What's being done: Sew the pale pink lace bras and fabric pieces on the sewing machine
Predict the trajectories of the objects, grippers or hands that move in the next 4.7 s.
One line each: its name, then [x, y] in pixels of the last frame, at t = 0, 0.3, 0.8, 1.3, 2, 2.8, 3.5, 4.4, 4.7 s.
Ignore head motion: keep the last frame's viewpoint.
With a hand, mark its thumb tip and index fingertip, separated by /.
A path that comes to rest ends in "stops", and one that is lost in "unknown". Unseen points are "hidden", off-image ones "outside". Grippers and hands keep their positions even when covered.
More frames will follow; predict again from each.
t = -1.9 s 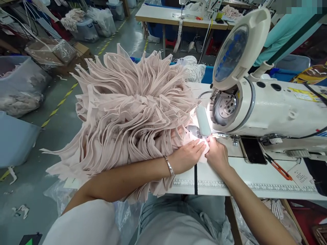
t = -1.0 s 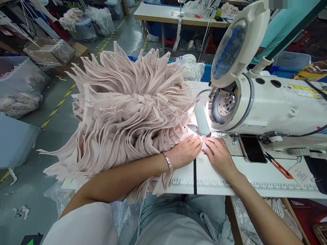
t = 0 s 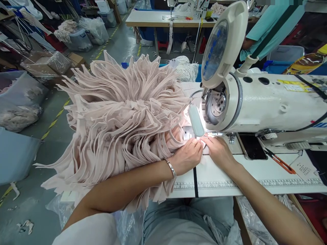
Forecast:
left hand: [200, 150]/[202, 144] [199, 150]/[201, 143] [199, 149]/[201, 142] [198, 147]/[200, 142] [191, 143]/[191, 144] [198, 122]/[193, 135] [191, 150]/[192, 147] [194, 145]/[197, 145] [192, 145]/[192, 149]
right hand: [208, 142]/[198, 137] [209, 142]/[198, 138] [208, 141]/[198, 140] [206, 141]/[198, 142] [212, 142]/[199, 139] [209, 142]/[198, 139] [210, 142]/[198, 139] [203, 145]/[200, 146] [204, 142]/[201, 148]

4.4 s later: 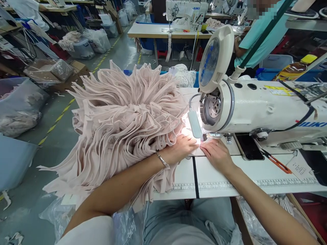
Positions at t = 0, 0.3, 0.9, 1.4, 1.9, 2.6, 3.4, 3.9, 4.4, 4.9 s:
left hand: [193, 146]/[197, 147] [192, 147]/[191, 150] [194, 146]/[192, 149] [190, 145]/[194, 146] [186, 145]/[194, 145] [189, 142]/[192, 141] [184, 143]/[185, 145] [185, 135]/[186, 138] unknown
right hand: [202, 146]/[199, 147] [203, 143]/[200, 149] [209, 149]/[198, 146] [208, 146]/[199, 148] [209, 147]/[199, 147] [209, 146]/[197, 141] [210, 143]/[200, 137] [212, 144]/[201, 143] [211, 145]/[199, 138] [209, 145]/[198, 138]

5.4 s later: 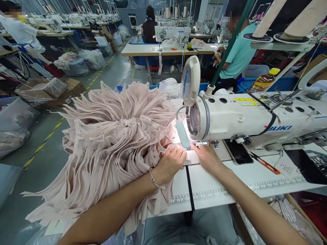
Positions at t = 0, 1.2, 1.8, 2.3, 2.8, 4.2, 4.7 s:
pale pink lace bra piece: hidden [171, 143] [171, 140] [171, 143] [186, 155] [185, 155] [183, 153]
left hand: [180, 155]/[180, 159] [178, 154]/[182, 151] [174, 154]/[184, 147] [178, 154]/[186, 150] [182, 160]/[189, 153] [181, 153]/[189, 149] [187, 164]/[191, 154]

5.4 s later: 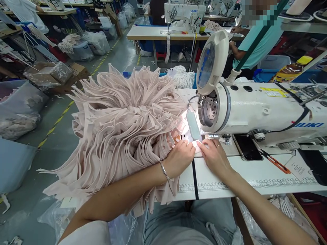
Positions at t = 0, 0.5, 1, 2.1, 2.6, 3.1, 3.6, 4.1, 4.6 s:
left hand: [192, 150]/[191, 152] [199, 154]/[201, 145] [197, 150]/[200, 145] [191, 146]/[191, 148] [190, 144]/[191, 144] unknown
right hand: [202, 147]/[196, 142] [206, 145]/[195, 140] [206, 145]/[196, 140] [209, 145]/[196, 140] [209, 145]/[196, 139] [204, 146]/[198, 144] [202, 144]/[200, 148] [206, 149]/[196, 148] [206, 147]/[197, 149]

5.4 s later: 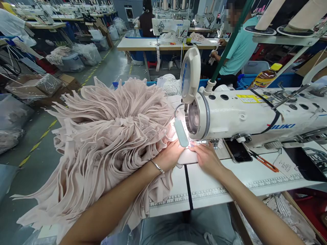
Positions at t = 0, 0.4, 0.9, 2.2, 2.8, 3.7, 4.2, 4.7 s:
pale pink lace bra piece: [188, 156] [187, 156] [188, 156] [188, 156] [188, 156] [177, 153] [164, 128] [164, 128]
right hand: [200, 152]/[189, 149] [200, 152]/[187, 146] [199, 147]/[190, 145] [201, 150]/[189, 143] [201, 151]/[188, 144] [190, 147]/[190, 148] [175, 161]/[171, 159] [171, 158]/[168, 144]

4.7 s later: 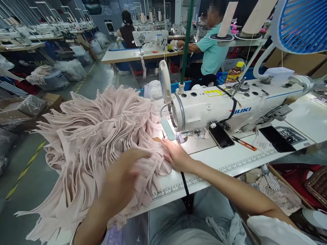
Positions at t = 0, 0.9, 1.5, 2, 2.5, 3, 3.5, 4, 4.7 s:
pale pink lace bra piece: [160, 152] [168, 160] [173, 150] [178, 150] [178, 148] [175, 146] [176, 147] [178, 146] [179, 145]
left hand: [154, 164]/[157, 153] [158, 161]/[161, 162] [165, 159]/[171, 151] [168, 149]/[170, 147] [178, 156]/[183, 150] [174, 155]/[180, 146] [176, 154]/[183, 147] [177, 153]/[182, 147] [180, 152]/[182, 149]
right hand: [165, 154]/[160, 142] [177, 163]/[185, 163] [190, 144]/[191, 145] [189, 141]/[187, 143] [191, 145]/[188, 147] [183, 142]/[183, 144] [184, 145]/[184, 146] [184, 149]/[182, 146] [186, 145]/[180, 143]

